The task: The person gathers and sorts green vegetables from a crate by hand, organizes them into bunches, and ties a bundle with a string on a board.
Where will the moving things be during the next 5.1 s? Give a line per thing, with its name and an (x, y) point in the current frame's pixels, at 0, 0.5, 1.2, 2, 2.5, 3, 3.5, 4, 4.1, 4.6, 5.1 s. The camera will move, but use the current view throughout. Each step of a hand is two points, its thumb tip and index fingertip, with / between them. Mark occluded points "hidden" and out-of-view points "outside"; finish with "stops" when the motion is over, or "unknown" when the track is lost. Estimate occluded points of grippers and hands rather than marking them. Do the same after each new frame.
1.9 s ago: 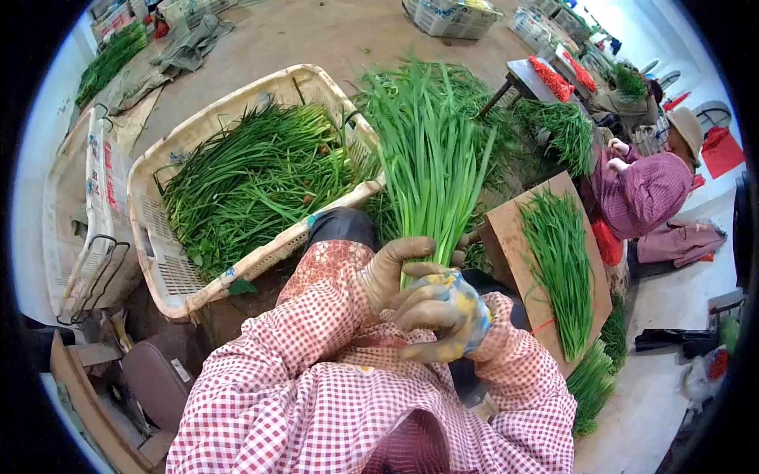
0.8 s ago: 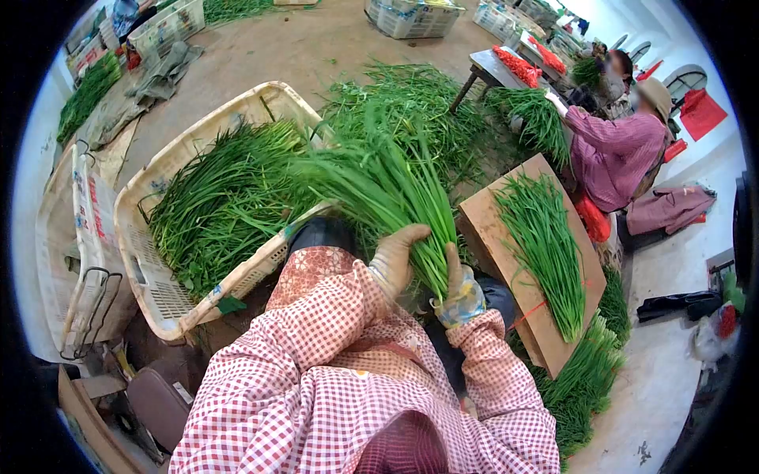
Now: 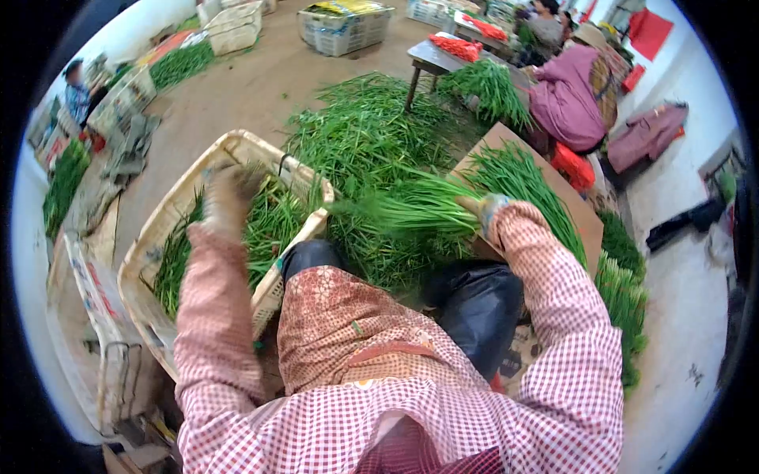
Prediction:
large bunch of green chives: (415, 206) (422, 174) (471, 173) (563, 206) (554, 211) (530, 216) (539, 209) (535, 217) (539, 215) (546, 215) (546, 216)
left hand: (261, 175)/(263, 166) (444, 239)/(438, 196) (476, 215)/(500, 208) (522, 125)/(527, 134) (576, 260)/(604, 239) (477, 229)/(477, 224) (540, 241)/(530, 231) (426, 139)/(425, 121) (497, 163)/(490, 150) (553, 268)/(580, 240) (554, 267)/(576, 243)
right hand: (471, 224)/(458, 192) (491, 211)/(472, 179) (495, 222)/(494, 180) (594, 239)/(587, 244) (576, 266)/(578, 251) (579, 264)/(581, 255) (582, 271)/(583, 254) (584, 268)/(585, 253) (582, 271)/(584, 251) (575, 271)/(577, 253) (595, 278)/(608, 266)

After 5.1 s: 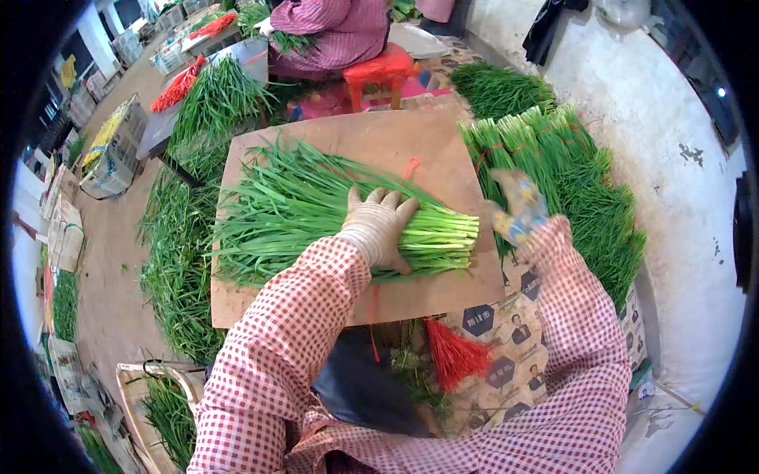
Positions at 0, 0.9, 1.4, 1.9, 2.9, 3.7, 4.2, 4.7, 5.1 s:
large bunch of green chives: (332, 219) (303, 218) (326, 219) (327, 216) (317, 224) (318, 228) (315, 228) (321, 227) (325, 226)
red plastic string: (375, 310) (375, 310) (375, 310) (375, 310) (394, 178) (387, 208) (372, 306) (403, 218) (397, 219)
left hand: (399, 270)/(410, 202) (388, 263)/(405, 191) (386, 263)/(400, 199) (388, 268)/(400, 197) (394, 267)/(395, 203) (396, 267)/(390, 203) (396, 266)/(402, 191) unknown
right hand: (479, 214)/(489, 176) (415, 257)/(412, 200) (457, 255)/(459, 235) (459, 247)/(456, 237) (405, 156)/(411, 158) (395, 197)/(393, 192) (392, 228)/(387, 218) (391, 326)/(378, 308) (402, 314)/(402, 304)

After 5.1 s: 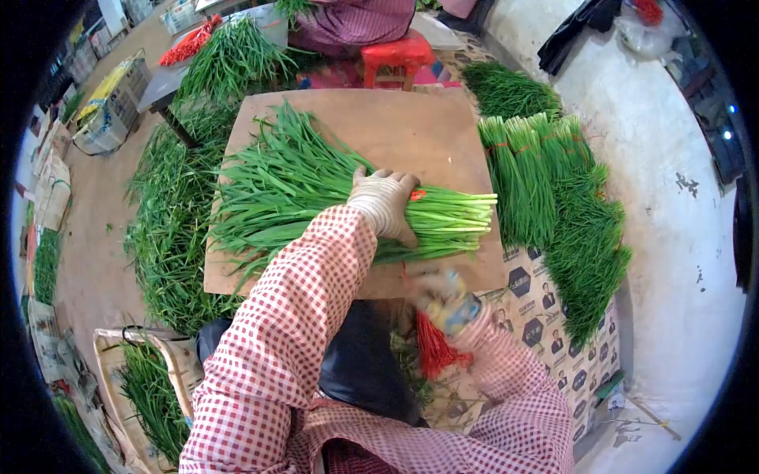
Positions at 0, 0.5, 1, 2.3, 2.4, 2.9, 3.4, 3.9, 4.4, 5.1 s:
large bunch of green chives: (338, 196) (327, 196) (324, 199) (347, 195) (343, 194) (374, 211) (391, 239) (454, 151) (267, 125) (271, 223)
red plastic string: (415, 197) (423, 206) (412, 215) (406, 240) (411, 238) (423, 239) (418, 271) (385, 247) (346, 219) (346, 217)
left hand: (411, 245)/(412, 182) (409, 245)/(410, 184) (409, 244)/(409, 185) (398, 243)/(428, 183) (395, 245)/(423, 189) (375, 258)/(409, 196) (415, 329)/(428, 317) (468, 269)/(438, 180) (323, 202)/(346, 179) (341, 262)/(322, 193)
right hand: (410, 292)/(410, 282) (436, 226)/(446, 178) (407, 193)/(416, 192) (382, 294)/(377, 289) (404, 281)/(395, 272) (438, 199)/(432, 190) (432, 285)/(410, 267) (455, 242)/(409, 173) (346, 216)/(349, 150) (389, 237)/(385, 157)

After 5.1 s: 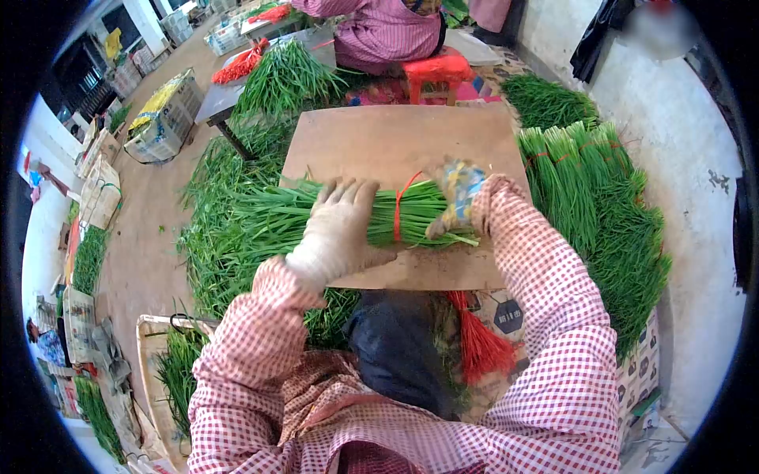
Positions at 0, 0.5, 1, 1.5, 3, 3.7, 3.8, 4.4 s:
large bunch of green chives: (332, 216) (340, 219) (343, 229) (347, 232) (383, 241) (549, 391) (510, 399) (665, 230)
red plastic string: (398, 213) (399, 221) (405, 232) (411, 231) (418, 270) (566, 350) (536, 367) (676, 200)
left hand: (393, 249)/(378, 189) (397, 252)/(391, 196) (401, 273)/(395, 199) (406, 262)/(413, 200) (409, 266)/(421, 194) (559, 356)/(568, 308) (531, 318)/(550, 272) (508, 293)/(539, 263)
right hand: (436, 232)/(432, 162) (454, 240)/(429, 180) (455, 240)/(435, 199) (454, 238)/(433, 183) (417, 319)/(426, 290) (528, 409)/(534, 378) (508, 404)/(514, 385) (651, 255)/(669, 248)

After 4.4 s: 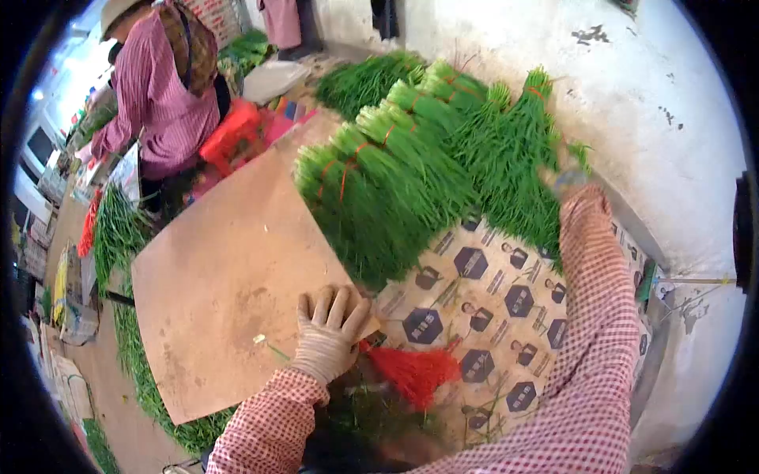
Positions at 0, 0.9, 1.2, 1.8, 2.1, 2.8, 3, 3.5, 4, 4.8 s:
large bunch of green chives: (524, 154) (493, 273) (493, 273) (493, 273) (493, 273) (493, 273) (493, 273) hidden hidden hidden
red plastic string: hidden hidden hidden (459, 414) (464, 398) (309, 357) (253, 330) (264, 352) (236, 421) hidden
left hand: (354, 347)/(365, 302) (352, 335)/(368, 296) (348, 333)/(364, 294) (366, 341)/(364, 303) (251, 346)/(236, 316) (176, 431)/(164, 423) outside/(173, 471) outside outside outside
right hand: (538, 180)/(560, 153) (443, 402)/(445, 397) (436, 402)/(440, 397) (467, 422)/(473, 419) (467, 414)/(467, 406) (356, 401)/(345, 389) (221, 297)/(221, 290) (218, 314)/(197, 290) (181, 403)/(161, 387) outside

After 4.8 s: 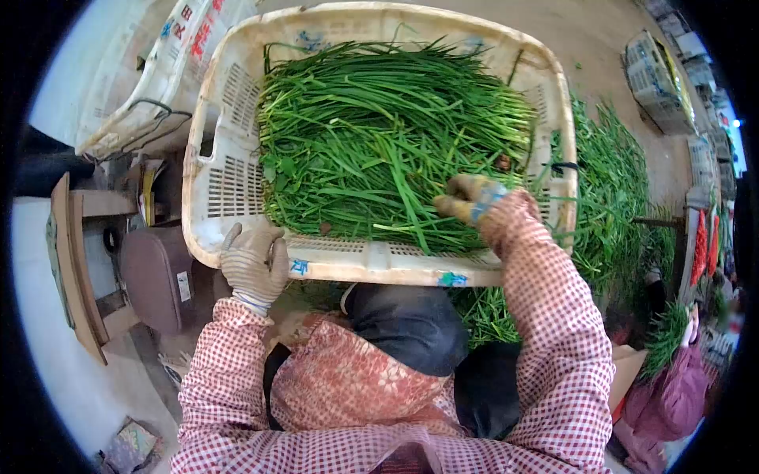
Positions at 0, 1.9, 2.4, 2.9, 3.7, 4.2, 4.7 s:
cream plastic crate of chives: (382, 145) (352, 152) stops
few green chive stalks: (409, 207) (358, 234) (303, 274) (314, 165) (316, 166) (320, 174) (310, 175)
handful of loose green chives: (368, 89) (368, 89) (368, 89) (368, 89) (332, 102) (338, 108) (329, 104)
left hand: (279, 239)/(279, 231) (412, 277)/(369, 200) (311, 250)/(333, 241) (302, 140)/(305, 146) (314, 147)/(317, 152) (310, 154)/(313, 159) (303, 157)/(306, 160)
right hand: (442, 204)/(458, 193) (353, 285)/(324, 245) (392, 314)/(361, 256) (374, 184)/(382, 133) (363, 107)/(351, 61) (369, 119)/(355, 87) (364, 94)/(354, 69)

